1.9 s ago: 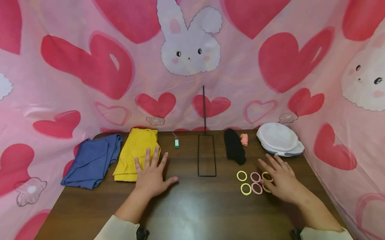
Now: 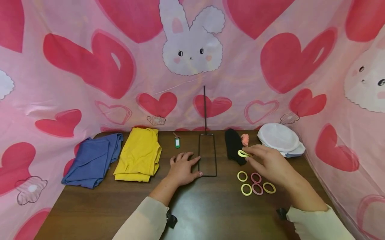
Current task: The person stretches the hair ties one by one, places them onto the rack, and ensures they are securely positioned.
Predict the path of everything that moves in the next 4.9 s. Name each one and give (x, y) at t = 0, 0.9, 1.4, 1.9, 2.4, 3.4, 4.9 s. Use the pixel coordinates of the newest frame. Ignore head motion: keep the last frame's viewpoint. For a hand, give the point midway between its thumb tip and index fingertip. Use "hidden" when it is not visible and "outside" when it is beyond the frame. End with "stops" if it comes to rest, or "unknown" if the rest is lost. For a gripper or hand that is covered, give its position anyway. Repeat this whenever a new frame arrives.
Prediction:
yellow hair tie: (243, 154) (213, 128) (209, 126) (208, 111) (208, 97) (204, 92) (204, 92)
right hand: (246, 156) (217, 132) (212, 129) (209, 113) (208, 100) (218, 112) (241, 174)

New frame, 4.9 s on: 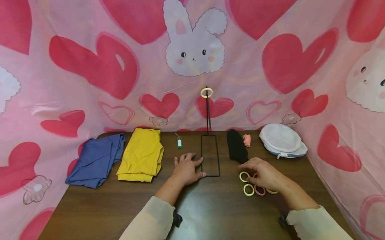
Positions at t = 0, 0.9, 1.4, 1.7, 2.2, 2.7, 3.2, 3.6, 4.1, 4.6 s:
yellow hair tie: (244, 177) (242, 174) (235, 164) (230, 157) (221, 142) (214, 132) (213, 121) (211, 109) (210, 98) (207, 94)
right hand: (244, 175) (244, 174) (237, 166) (234, 158) (226, 144) (220, 132) (217, 123) (213, 112) (212, 99) (213, 97)

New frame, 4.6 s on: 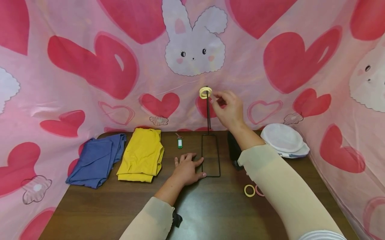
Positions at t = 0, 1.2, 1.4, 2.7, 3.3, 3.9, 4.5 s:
yellow hair tie: (250, 191) (250, 191) (250, 191) (250, 191) (247, 187) (242, 183) (231, 171)
right hand: (213, 97) (231, 142) (233, 150) (248, 189) (247, 187) (243, 184) (233, 172)

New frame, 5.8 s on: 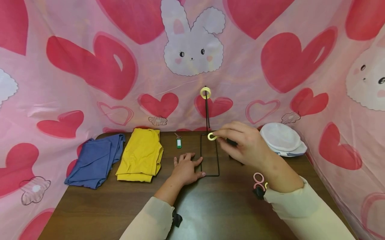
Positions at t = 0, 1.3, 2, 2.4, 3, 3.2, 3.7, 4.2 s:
yellow hair tie: (212, 137) (210, 110) (207, 96) stops
right hand: (215, 138) (212, 113) (209, 97) (213, 102) (221, 121) (225, 128) (233, 151) (242, 166)

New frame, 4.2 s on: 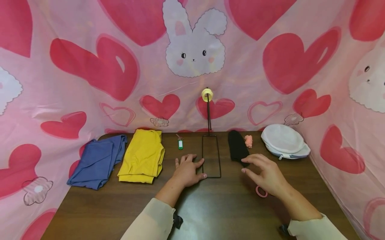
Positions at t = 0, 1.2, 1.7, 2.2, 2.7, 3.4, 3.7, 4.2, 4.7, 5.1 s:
pink hair tie: (261, 180) (261, 180) (260, 178) (254, 172) (247, 165) (232, 152) (228, 147) (219, 139) (211, 131) (211, 126)
right hand: (244, 167) (261, 182) (260, 177) (256, 172) (249, 166) (235, 153) (230, 148) (222, 140) (215, 133) (214, 128)

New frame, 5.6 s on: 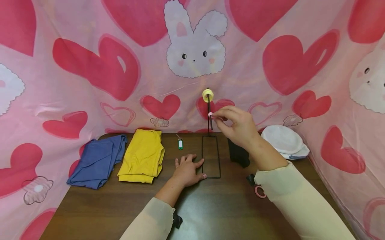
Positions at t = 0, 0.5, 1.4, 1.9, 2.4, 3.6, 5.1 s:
pink hair tie: (211, 115) (209, 105) (208, 99) stops
right hand: (214, 118) (211, 107) (215, 103) (223, 117) (232, 134) (261, 175) (275, 188)

